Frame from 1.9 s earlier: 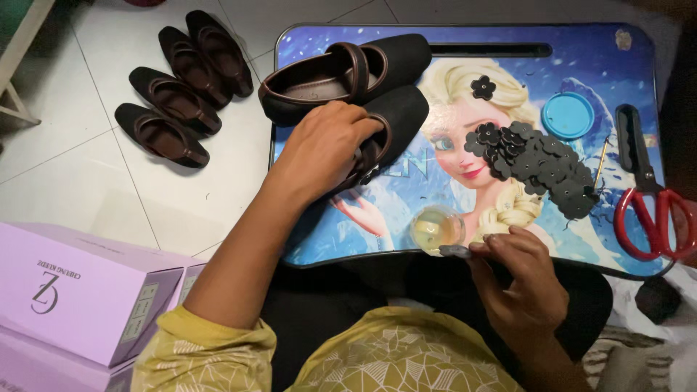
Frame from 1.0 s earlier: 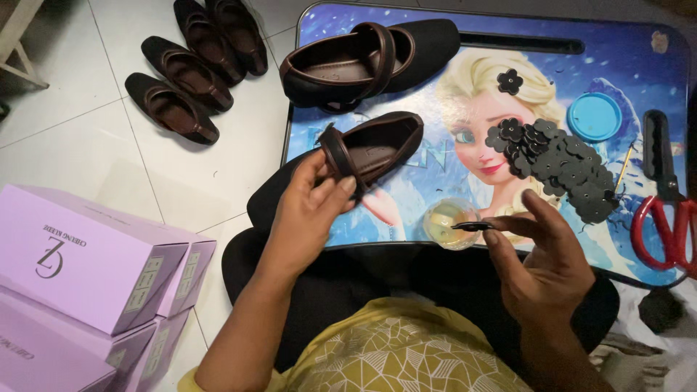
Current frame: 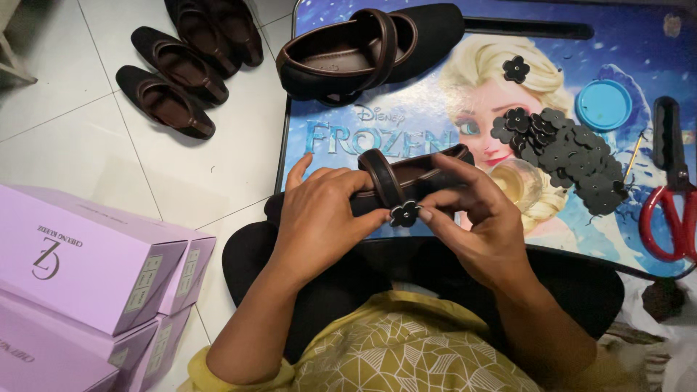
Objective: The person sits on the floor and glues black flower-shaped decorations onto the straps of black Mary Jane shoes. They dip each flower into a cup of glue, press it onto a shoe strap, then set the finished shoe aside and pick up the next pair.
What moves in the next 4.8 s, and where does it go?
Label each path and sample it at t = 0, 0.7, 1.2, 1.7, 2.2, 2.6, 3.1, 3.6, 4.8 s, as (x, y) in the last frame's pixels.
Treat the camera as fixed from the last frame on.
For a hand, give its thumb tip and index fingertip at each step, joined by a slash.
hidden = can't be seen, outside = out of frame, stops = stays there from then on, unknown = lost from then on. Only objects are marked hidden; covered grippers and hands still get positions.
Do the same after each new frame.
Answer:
black Mary Jane shoe with brown trim: (372, 185) (399, 171) (383, 168) (369, 163) (357, 172) (343, 169) (352, 147) stops
black flower decoration: (404, 213) (418, 185) (407, 185) (382, 193) (374, 201) (371, 190) (366, 175) stops
black flower decoration: hidden hidden hidden hidden hidden (594, 200) (612, 193) (442, 231) (428, 220)
clear plastic glue cup: (514, 185) (507, 172) stops
left hand: (386, 219)/(374, 196) (423, 205)/(398, 193) (406, 197)/(388, 193) (392, 205)/(365, 191) (373, 212)/(351, 201) (343, 206)/(341, 194) (364, 209)/(317, 185) (441, 238)/(440, 229) (420, 228)/(426, 200)
right hand: (425, 217)/(442, 162) (436, 193)/(451, 137) (427, 201)/(448, 137) (517, 209)/(552, 164) (593, 215)/(644, 186) (565, 200)/(635, 163) (607, 194)/(657, 170) (470, 230)/(501, 186) (462, 251)/(452, 229)

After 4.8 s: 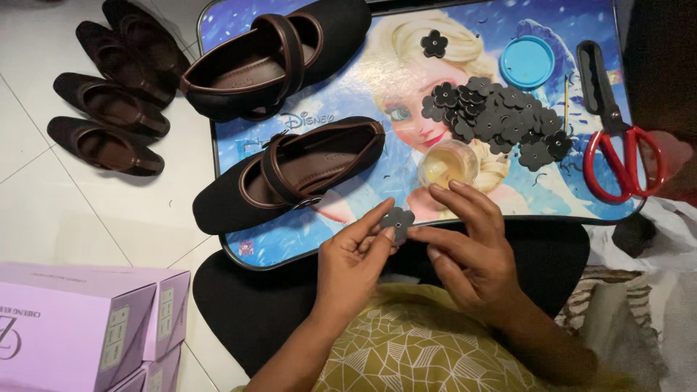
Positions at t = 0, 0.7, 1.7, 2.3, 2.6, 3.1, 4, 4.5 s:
black Mary Jane shoe with brown trim: (290, 175) (290, 175) (290, 175) (291, 164) (295, 162) (298, 163) (304, 161) (307, 159)
black flower decoration: (396, 223) (401, 232) (384, 249) (319, 173) stops
left hand: (390, 233)/(390, 202) (386, 240)/(366, 190) (368, 250)/(345, 193) (275, 165)/(252, 128) (308, 173)/(253, 129) (312, 174)/(252, 127) (317, 178)/(257, 128) (317, 177)/(260, 128)
right hand: (433, 250)/(418, 231) (426, 248)/(405, 231) (403, 242)/(402, 223) (333, 167)/(315, 116) (334, 166)/(322, 118) (335, 164)/(329, 121) (331, 168)/(323, 124) (334, 169)/(325, 131)

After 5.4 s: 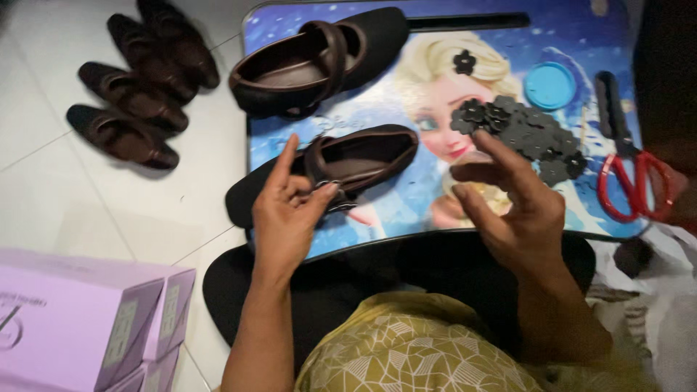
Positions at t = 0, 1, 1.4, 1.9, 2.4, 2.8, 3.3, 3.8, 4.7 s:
black flower decoration: (328, 191) (314, 198) stops
black flower decoration: hidden (534, 162) (448, 262) (400, 245) (399, 244) (400, 239) (417, 238) (415, 245) (410, 250)
left hand: (335, 191)/(293, 138) (343, 235)/(324, 194) (447, 279)/(443, 241) (395, 249)/(395, 237) (395, 247)/(395, 235) (393, 244)/(393, 227) (406, 248)/(398, 201) (402, 251)/(379, 197) (395, 251)/(368, 196)
right hand: (462, 186)/(485, 133) (516, 161)/(551, 108) (469, 273)/(465, 218) (446, 223)/(458, 202) (444, 209)/(467, 179) (459, 221)/(484, 205) (447, 258)/(433, 241) (445, 257)/(429, 237) (431, 250)/(429, 231)

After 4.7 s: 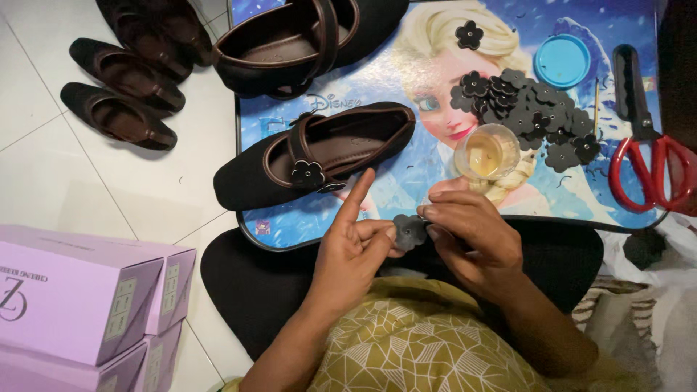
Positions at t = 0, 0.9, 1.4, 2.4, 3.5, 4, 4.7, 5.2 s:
black Mary Jane shoe with brown trim: (314, 156) (314, 156) (314, 156) (314, 156) (314, 156) (314, 156) (320, 151) (327, 176)
black flower decoration: (307, 173) (307, 173) (307, 173) (307, 173) (307, 173) (307, 173) (328, 182) hidden
black flower decoration: (408, 231) (391, 230) (397, 223) (408, 226) (401, 230) (392, 243) (366, 188) (367, 196)
left hand: (393, 232)/(367, 174) (378, 235)/(358, 184) (382, 228)/(360, 178) (394, 232)/(367, 176) (383, 232)/(355, 177) (382, 237)/(381, 203) (318, 143)/(283, 103) (337, 189)/(312, 145)
right hand: (431, 231)/(428, 212) (460, 184)/(487, 162) (452, 226)/(474, 197) (431, 252)/(418, 235) (439, 258)/(425, 244) (412, 241)/(413, 218) (387, 188)/(390, 141) (388, 195)/(391, 155)

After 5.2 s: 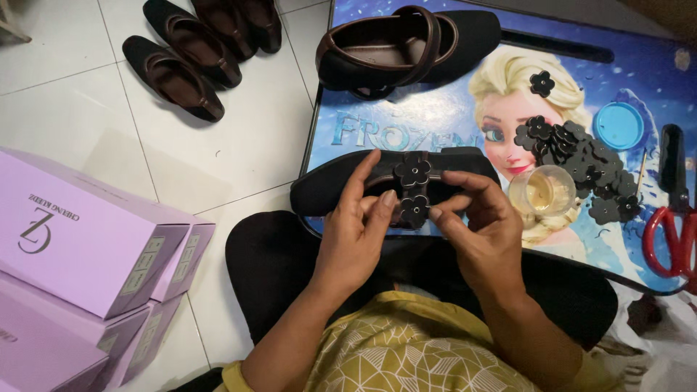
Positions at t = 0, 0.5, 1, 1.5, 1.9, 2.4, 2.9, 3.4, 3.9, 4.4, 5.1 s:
black Mary Jane shoe with brown trim: (394, 183) (396, 185) (396, 185) (395, 187) (394, 186) (396, 186) (395, 190) (395, 190) (395, 190) (396, 187) (366, 254)
black flower decoration: (414, 210) (414, 211) (414, 216) (412, 217) (408, 216) (408, 217) (410, 223) (410, 225) (409, 225) (403, 216) (353, 228)
left hand: (394, 197)/(375, 152) (411, 216)/(375, 156) (408, 217)/(376, 156) (408, 217)/(379, 157) (409, 216)/(388, 168) (407, 214)/(387, 177) (408, 220)/(388, 182) (408, 222)/(395, 182) (407, 222)/(396, 182) (408, 224)/(395, 174) (365, 244)/(337, 180)
right hand: (435, 214)/(446, 178) (433, 218)/(451, 185) (429, 221)/(450, 186) (423, 223)/(445, 189) (414, 224)/(445, 179) (411, 227)/(454, 173) (434, 192)/(474, 139) (433, 193)/(468, 146) (430, 196)/(470, 152) (418, 200)/(414, 183) (470, 215)/(510, 186)

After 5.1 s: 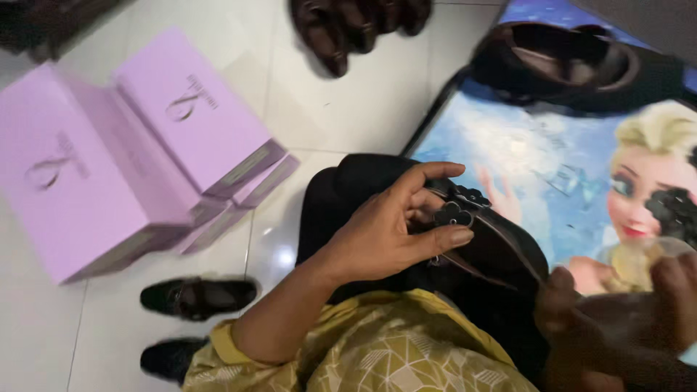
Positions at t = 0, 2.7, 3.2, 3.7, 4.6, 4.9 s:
black Mary Jane shoe with brown trim: (468, 242) outside (291, 276) (506, 145) (325, 114) (304, 107)
black flower decoration: (453, 217) hidden (317, 276) (546, 138) hidden hidden
left hand: (462, 234)/(456, 167) outside (305, 251)/(274, 175) (603, 77)/(564, 23) (297, 237)/(287, 219) (304, 236)/(293, 215)
right hand: (567, 260)/(635, 247) (387, 245)/(406, 212) (341, 348)/(350, 334) (491, 240)/(569, 221) (347, 163)/(356, 85) (321, 157)/(317, 93)

